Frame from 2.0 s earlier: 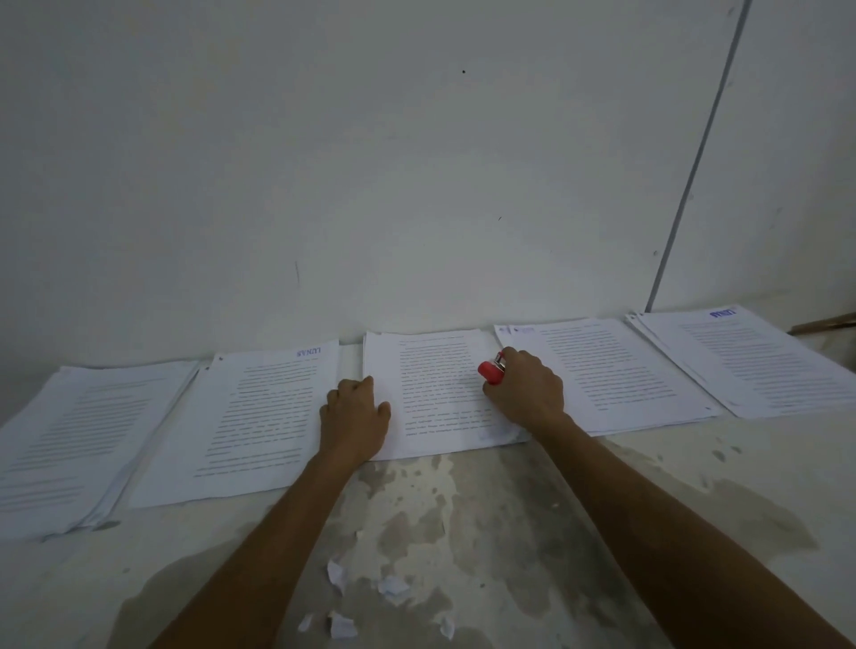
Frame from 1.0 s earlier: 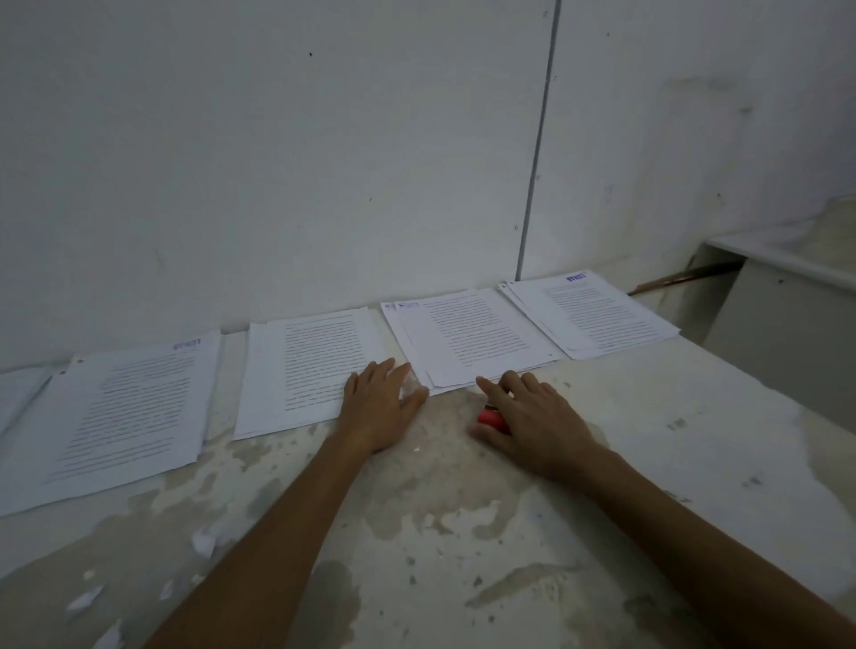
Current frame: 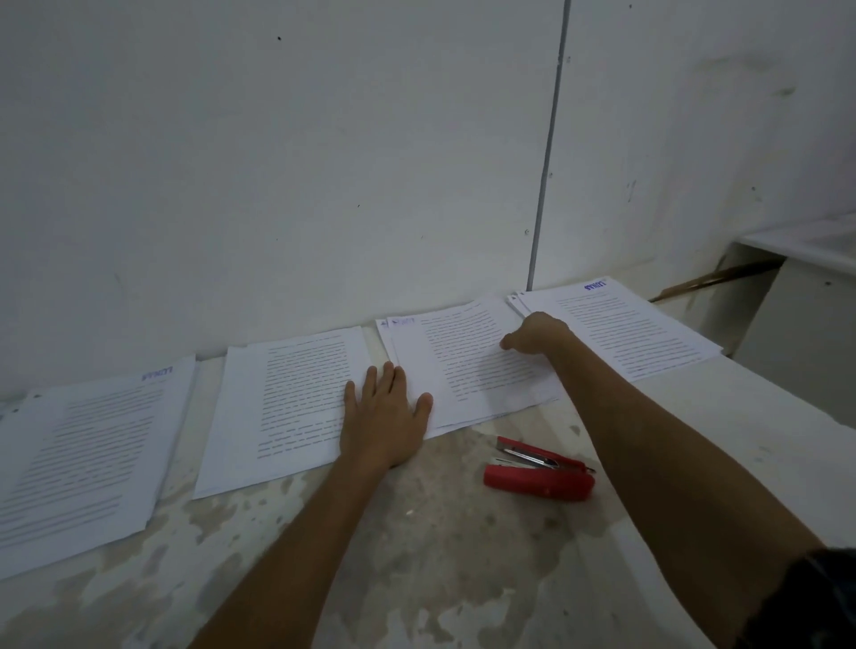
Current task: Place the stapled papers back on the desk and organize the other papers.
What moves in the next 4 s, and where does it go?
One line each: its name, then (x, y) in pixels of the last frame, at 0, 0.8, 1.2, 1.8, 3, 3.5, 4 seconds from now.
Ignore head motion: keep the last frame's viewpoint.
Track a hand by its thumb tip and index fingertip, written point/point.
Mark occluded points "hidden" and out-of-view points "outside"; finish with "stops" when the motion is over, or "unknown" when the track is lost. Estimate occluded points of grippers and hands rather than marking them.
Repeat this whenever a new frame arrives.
paper stack with faint stamp: (468, 364) (466, 363) (463, 352) (414, 305) (240, 487) (257, 470) (199, 545)
left hand: (425, 391)/(395, 361) (426, 390)/(395, 361) (426, 388)/(394, 360) (362, 306)/(347, 296) (188, 419)/(178, 390) (178, 429)/(189, 400) (100, 304)/(125, 315)
right hand: (500, 345)/(530, 332) (493, 343)/(527, 336) (487, 337)/(511, 336) (487, 289)/(508, 269) (392, 379)/(417, 354) (409, 386)/(415, 376) (370, 290)/(364, 222)

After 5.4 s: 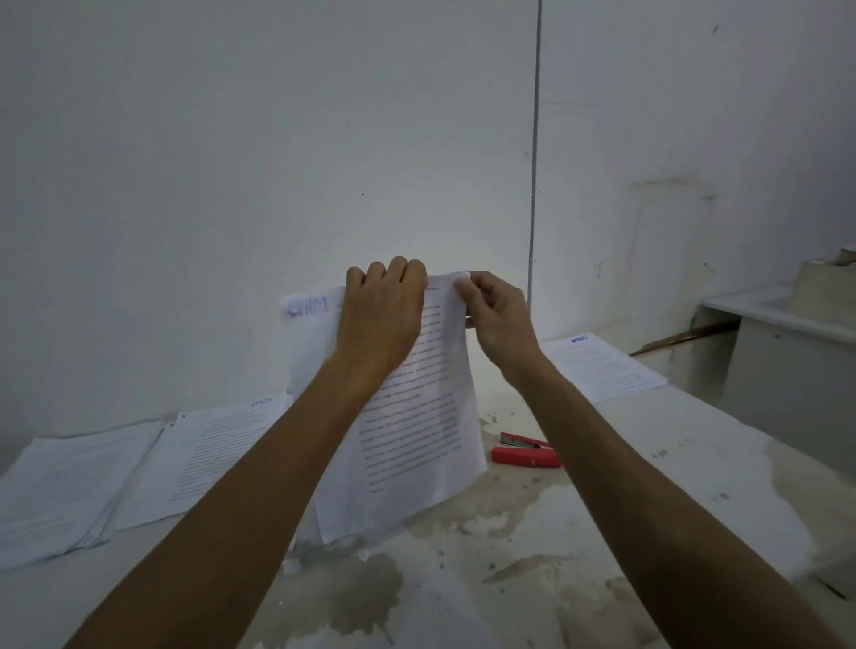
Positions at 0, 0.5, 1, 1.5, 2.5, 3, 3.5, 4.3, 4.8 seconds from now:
red stapler: (526, 454) (526, 454) (526, 454) (519, 450) (480, 315) (466, 312) (457, 317) (460, 298) (505, 440)
paper stack with faint stamp: (395, 408) (408, 400) (382, 415) (385, 433) (372, 430) (363, 425) (367, 439) (348, 437) (357, 446)
left hand: (412, 280)/(410, 289) (441, 276)/(426, 285) (430, 302)/(413, 317) (438, 319)/(417, 329) (436, 332)/(424, 327) (438, 326)/(422, 319) (437, 325)/(413, 332) (413, 309)/(406, 317) (405, 309)/(403, 321)
right hand: (462, 278)/(450, 287) (462, 281)/(448, 285) (486, 339)/(473, 348) (511, 463)/(517, 431) (467, 337)/(450, 289) (461, 336)/(442, 301) (448, 340)/(449, 306) (444, 321)/(447, 281) (493, 444)/(508, 420)

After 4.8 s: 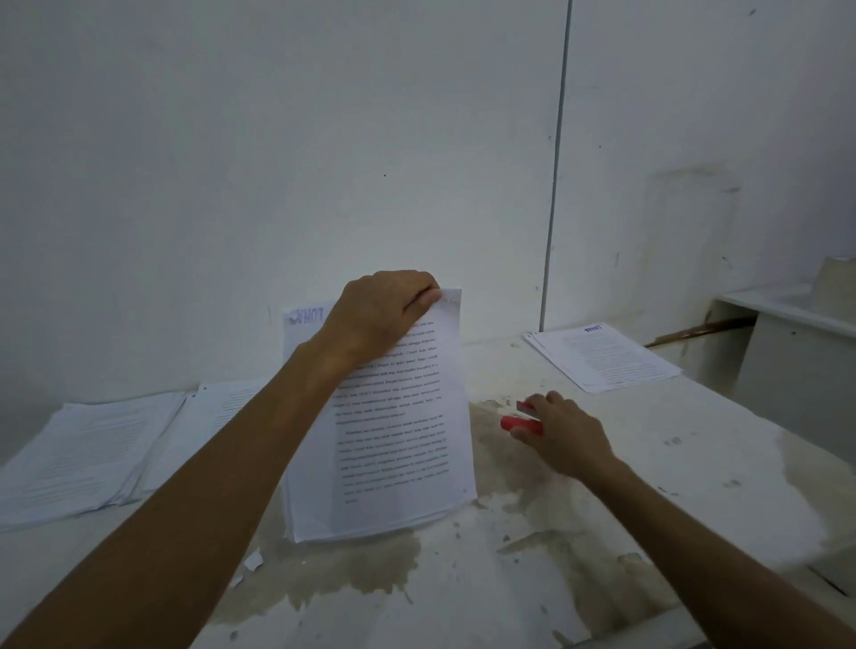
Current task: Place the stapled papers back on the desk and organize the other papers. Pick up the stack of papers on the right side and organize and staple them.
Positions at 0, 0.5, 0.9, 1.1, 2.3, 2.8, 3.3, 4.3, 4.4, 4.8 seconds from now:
red stapler: (522, 420) (530, 449) stops
paper stack with faint stamp: (381, 418) (386, 403) (412, 391) (425, 368) (494, 356) (500, 352) (491, 359) (508, 355) stops
left hand: (432, 287)/(429, 299) (438, 287)/(434, 297) (437, 290)/(423, 286) (391, 309)/(335, 259) (439, 357)/(434, 347) (463, 374)/(445, 350) (460, 383)/(451, 372) (574, 373)/(562, 352) (583, 377)/(566, 353) (586, 383)/(563, 360)
right hand: (508, 425)/(523, 402) (489, 390)/(489, 374) (462, 321)/(450, 329) (480, 300)/(469, 316) (542, 354)/(543, 356) (541, 355)/(546, 353) (530, 364)/(535, 357) (601, 358)/(611, 354) (612, 358)/(624, 351) (626, 355)/(651, 351)

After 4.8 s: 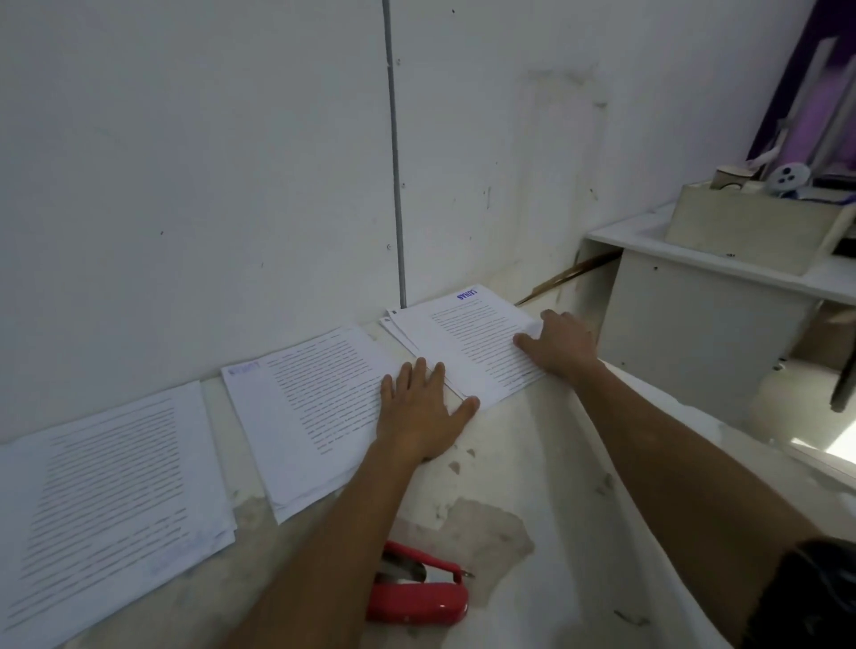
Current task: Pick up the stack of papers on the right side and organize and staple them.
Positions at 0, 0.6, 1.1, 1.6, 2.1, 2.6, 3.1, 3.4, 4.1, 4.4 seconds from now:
paper stack with bold blue LUNAS stamp: (471, 343) (480, 344) (485, 337) (490, 279) (253, 395) outside outside outside hidden hidden
left hand: (472, 395)/(437, 357) (472, 395)/(431, 356) (473, 394)/(429, 354) (430, 323)/(387, 314) (144, 304)/(156, 284) outside outside outside outside outside
right hand: (516, 333)/(543, 321) (514, 334)/(546, 328) (525, 336)/(537, 325) (547, 313)/(546, 300) (422, 397)/(419, 360) (195, 414)/(196, 352) (179, 550)/(166, 534) (201, 517)/(193, 494) (158, 448)/(155, 427) (142, 438)/(164, 400)

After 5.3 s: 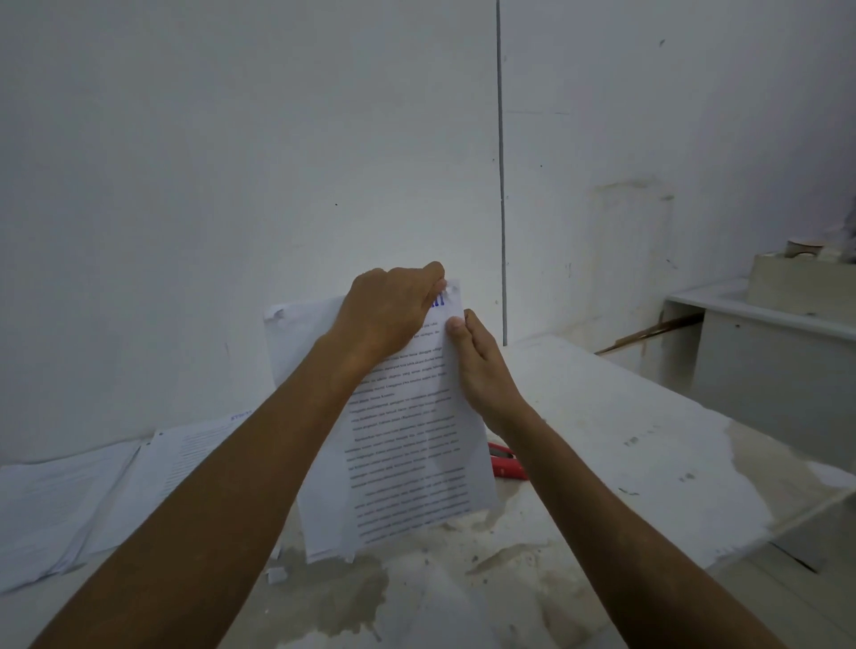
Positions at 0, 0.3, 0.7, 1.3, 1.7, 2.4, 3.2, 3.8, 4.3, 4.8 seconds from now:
red stapler: (507, 463) (507, 463) (484, 454) (480, 310) (462, 309) (455, 302) (461, 306) (491, 389) (493, 470) (517, 476)
paper stack with bold blue LUNAS stamp: (395, 424) (377, 438) (382, 438) (363, 428) (364, 423) (356, 403) (358, 402) (359, 422) (368, 435) (371, 434)
left hand: (437, 277)/(421, 291) (420, 307)/(406, 314) (412, 317)/(405, 323) (421, 326)/(406, 322) (428, 325)/(415, 317) (432, 309)/(412, 306) (440, 308)/(415, 309) (422, 303)/(405, 312) (421, 307)/(411, 318) (430, 309)/(416, 318)
right hand: (450, 320)/(436, 321) (465, 342)/(445, 368) (479, 470)/(496, 448) (472, 332)/(456, 286) (450, 332)/(435, 295) (443, 325)/(442, 298) (450, 324)/(461, 300) (476, 400)/(487, 375) (480, 470)/(494, 444) (457, 326)/(448, 340)

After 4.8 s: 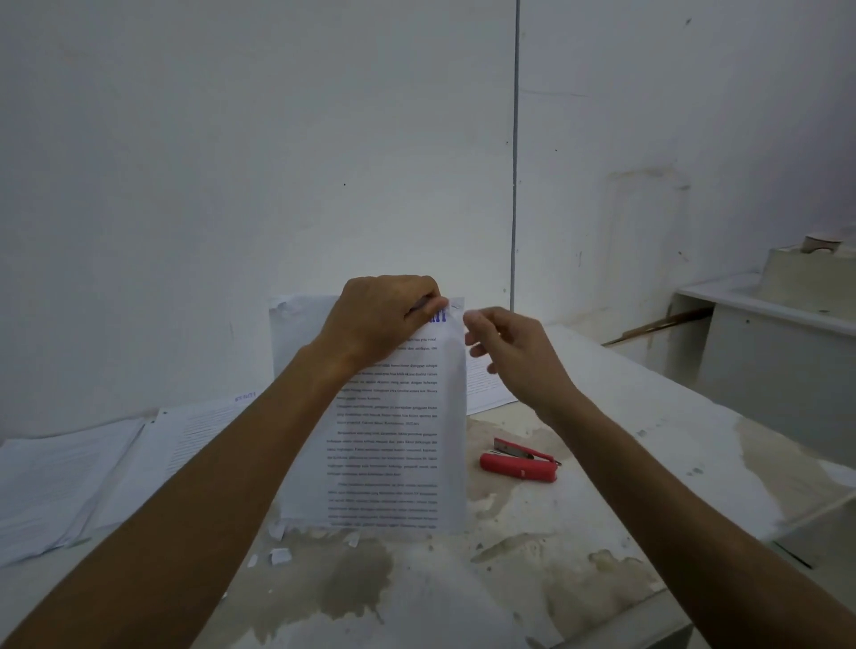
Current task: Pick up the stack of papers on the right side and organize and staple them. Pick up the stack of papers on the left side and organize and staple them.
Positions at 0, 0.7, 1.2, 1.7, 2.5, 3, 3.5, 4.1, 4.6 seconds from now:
paper stack with bold blue LUNAS stamp: (379, 419) (470, 367) (475, 364) (466, 350) (502, 311) (553, 320) (553, 320) (550, 339) (553, 341)
left hand: (442, 294)/(427, 303) (452, 246)/(446, 256) (432, 246)/(441, 250) (448, 248)/(456, 238) (448, 248)/(405, 208) (504, 333)/(504, 337) (528, 350)/(507, 334) (531, 369)/(512, 353) (533, 373)/(517, 358)
right hand: (470, 312)/(460, 326) (459, 252)/(453, 249) (447, 255)/(478, 217) (482, 242)/(474, 248) (549, 264)/(532, 275) (590, 304)/(586, 313) (614, 345)/(617, 345) (607, 356)/(612, 344) (589, 354)/(598, 353)

